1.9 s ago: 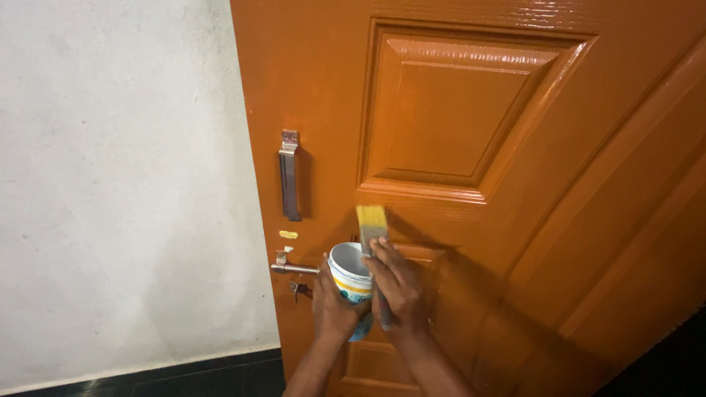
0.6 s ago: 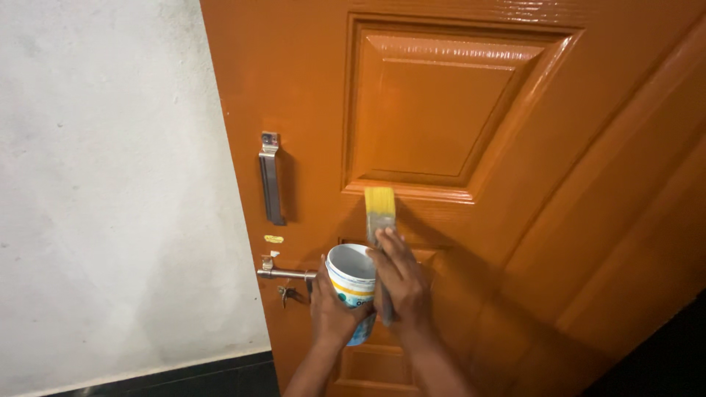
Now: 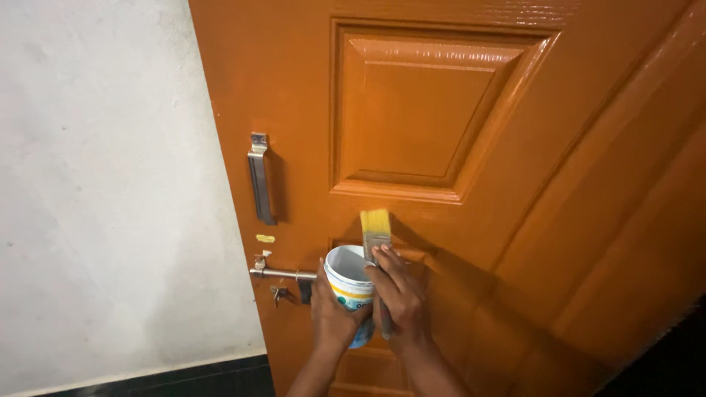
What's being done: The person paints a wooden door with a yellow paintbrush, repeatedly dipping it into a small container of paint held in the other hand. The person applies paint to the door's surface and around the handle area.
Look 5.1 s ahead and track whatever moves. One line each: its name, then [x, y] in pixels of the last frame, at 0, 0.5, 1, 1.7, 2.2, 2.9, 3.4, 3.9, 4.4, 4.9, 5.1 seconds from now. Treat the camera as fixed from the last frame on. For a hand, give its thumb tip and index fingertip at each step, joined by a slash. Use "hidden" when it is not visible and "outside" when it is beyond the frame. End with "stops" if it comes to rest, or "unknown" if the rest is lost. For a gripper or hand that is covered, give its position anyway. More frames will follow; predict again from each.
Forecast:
yellow-bristled paintbrush: [378, 256] [386, 256] [394, 255] [392, 243] [366, 233] [344, 247] [338, 247] [324, 252] [318, 256] [323, 256] [326, 239]
small white and blue paint container: [352, 288] [357, 290] [358, 293] [359, 296] [343, 284] [336, 279] [331, 282] [326, 279] [320, 280] stops
left hand: [373, 303]/[319, 258] [378, 308]/[320, 259] [379, 309]/[323, 263] [378, 315]/[322, 266] [363, 306]/[309, 257] [357, 299]/[306, 249] [355, 301]/[306, 249] [344, 290]/[298, 246] [337, 291]/[293, 246] [342, 296]/[295, 249] [342, 303]/[296, 251]
right hand: [378, 277]/[371, 263] [388, 275]/[379, 265] [393, 278]/[387, 266] [391, 263]/[384, 254] [371, 258]/[359, 244] [348, 266]/[338, 255] [341, 264]/[329, 250] [326, 270]/[317, 258] [320, 279]/[310, 265] [324, 276]/[316, 263] [327, 268]/[319, 256]

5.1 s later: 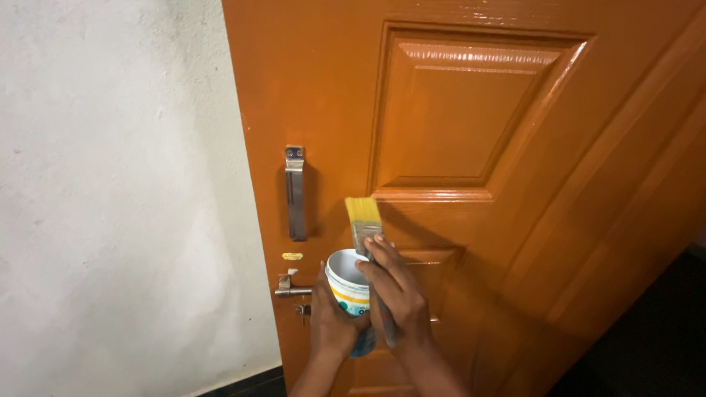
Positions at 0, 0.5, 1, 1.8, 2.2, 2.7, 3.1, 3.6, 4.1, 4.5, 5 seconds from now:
yellow-bristled paintbrush: [371, 249] [377, 246] [380, 248] [397, 248] [401, 253] [404, 257] [408, 255] [405, 267] [405, 265] [404, 265] [408, 257]
small white and blue paint container: [352, 292] [351, 295] [352, 294] [361, 290] [365, 284] stops
left hand: [376, 312]/[321, 263] [375, 316]/[316, 264] [373, 314]/[317, 263] [384, 308]/[323, 260] [387, 297]/[325, 255] stops
right hand: [376, 280]/[367, 268] [382, 273]/[372, 259] [379, 277]/[374, 264] [401, 273]/[392, 259] [408, 274]/[396, 260] [409, 280]/[399, 267] [412, 282]/[400, 267] [407, 282]/[397, 268] [409, 285]/[398, 273] [412, 286]/[398, 274] [412, 284]/[403, 271]

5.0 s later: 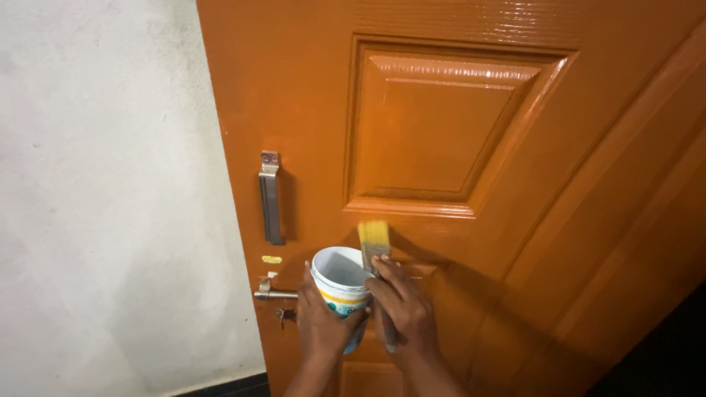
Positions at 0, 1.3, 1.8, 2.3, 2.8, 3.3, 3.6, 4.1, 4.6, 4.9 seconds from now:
yellow-bristled paintbrush: [378, 267] [417, 267] [427, 273] [438, 269] [443, 265] [448, 269] [465, 261] [473, 262] [480, 259] [466, 275]
small white and blue paint container: [343, 291] [380, 300] [390, 299] [397, 296] [395, 301] [404, 299] [410, 301] [408, 302] [414, 305] [416, 304]
left hand: [368, 310]/[304, 262] [402, 318]/[343, 265] [412, 318]/[357, 264] [418, 312]/[362, 262] [417, 316]/[360, 268] [423, 318]/[370, 270] [427, 320]/[372, 268] [425, 326]/[367, 270] [432, 326]/[377, 269] [433, 325]/[380, 271]
right hand: [380, 294]/[372, 281] [420, 300]/[412, 281] [429, 298]/[422, 286] [442, 296]/[436, 282] [450, 294]/[440, 282] [455, 298]/[445, 285] [471, 288]/[463, 274] [480, 287]/[469, 274] [488, 291]/[477, 274] [473, 299]/[461, 283]

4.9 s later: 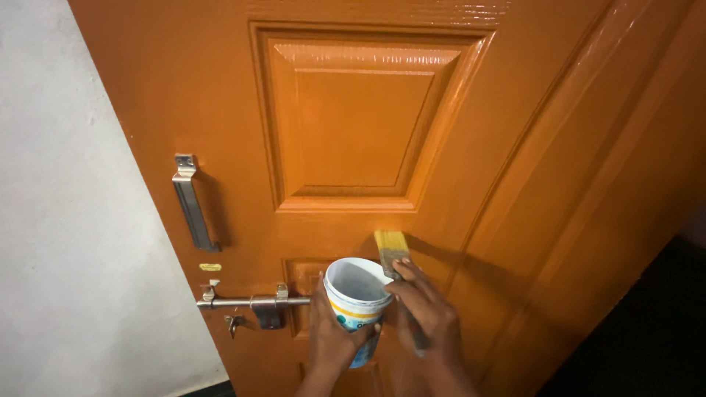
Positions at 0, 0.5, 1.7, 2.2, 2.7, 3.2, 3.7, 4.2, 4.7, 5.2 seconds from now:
yellow-bristled paintbrush: [399, 275] [409, 271] [429, 259] [431, 262] [433, 264] [426, 263] [422, 252] [415, 250] [421, 257] [416, 263]
small white and blue paint container: [359, 304] [360, 306] [381, 316] [377, 314] [385, 311] [378, 316] [376, 315] [372, 317] [369, 320] [374, 323]
left hand: [377, 325]/[321, 272] [380, 327]/[319, 271] [398, 340]/[338, 285] [395, 338]/[334, 285] [405, 336]/[344, 281] [397, 340]/[336, 281] [394, 339]/[337, 281] [390, 342]/[335, 284] [386, 346]/[331, 284] [389, 349]/[336, 284]
right hand: [407, 298]/[393, 284] [420, 293]/[404, 278] [430, 280]/[424, 274] [437, 285]/[424, 276] [440, 289]/[428, 280] [431, 287]/[419, 278] [431, 281]/[418, 266] [423, 273]/[411, 266] [431, 289]/[417, 276] [429, 296]/[413, 281]

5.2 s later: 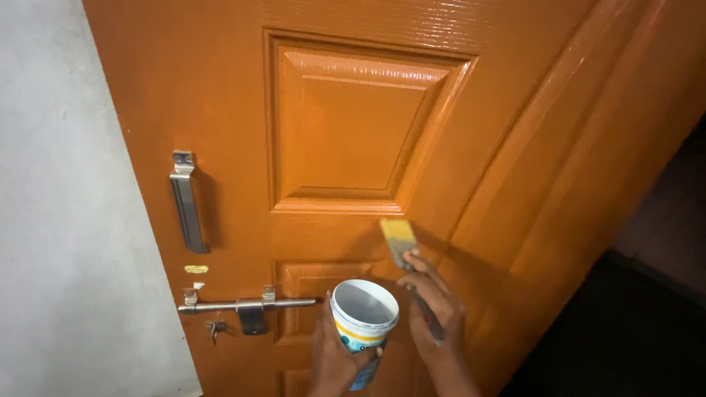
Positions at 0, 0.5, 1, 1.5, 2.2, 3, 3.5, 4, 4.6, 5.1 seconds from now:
yellow-bristled paintbrush: [409, 264] [413, 261] [409, 267] [412, 267] [435, 261] [410, 276] [420, 277] [425, 270] [436, 281] [441, 270]
small white and blue paint container: [364, 325] [374, 311] [376, 307] [377, 306] [383, 307] [383, 308] [387, 309] [390, 310] stops
left hand: [379, 350]/[327, 288] [390, 331]/[335, 277] [394, 325]/[340, 278] [394, 328]/[339, 276] [402, 327]/[343, 278] [402, 330]/[347, 280] [409, 331]/[351, 280] [412, 332]/[354, 279] [414, 329]/[357, 280] [412, 334]/[352, 288]
right hand: [421, 295]/[407, 280] [420, 285]/[412, 276] [421, 290]/[411, 279] [423, 289]/[413, 279] [445, 285]/[436, 276] [417, 298]/[409, 291] [426, 295]/[417, 288] [431, 290]/[424, 284] [444, 303]/[435, 290] [448, 287]/[441, 281]

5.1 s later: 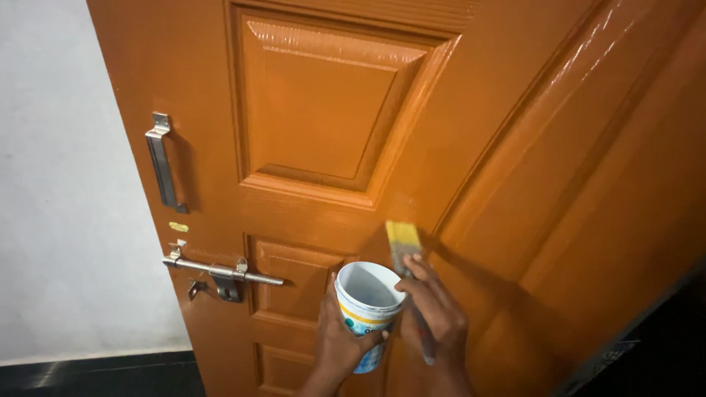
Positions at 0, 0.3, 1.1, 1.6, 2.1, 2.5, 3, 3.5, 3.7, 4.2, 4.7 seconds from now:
yellow-bristled paintbrush: [409, 271] [419, 261] [422, 270] [433, 268] [430, 266] [408, 279] [404, 265] [391, 266] [396, 255] [381, 252] [371, 254]
small white and blue paint container: [368, 309] [370, 312] [379, 317] [379, 316] [378, 316] [375, 311] [374, 302] [364, 301] [363, 297] [354, 296] [349, 294]
left hand: [384, 334]/[331, 274] [384, 338]/[332, 278] [397, 342]/[341, 281] [396, 341]/[340, 281] [394, 342]/[340, 282] [393, 335]/[344, 275] [397, 328]/[348, 265] [386, 322]/[339, 261] [381, 327]/[336, 259] [372, 323]/[326, 257] [371, 324]/[326, 257]
right hand: [414, 292]/[405, 283] [417, 283]/[413, 275] [429, 294]/[419, 287] [435, 288]/[429, 284] [432, 288]/[424, 283] [415, 297]/[405, 289] [411, 285]/[400, 279] [391, 289]/[384, 279] [400, 275]/[389, 268] [387, 275]/[374, 265] [380, 274]/[366, 263]

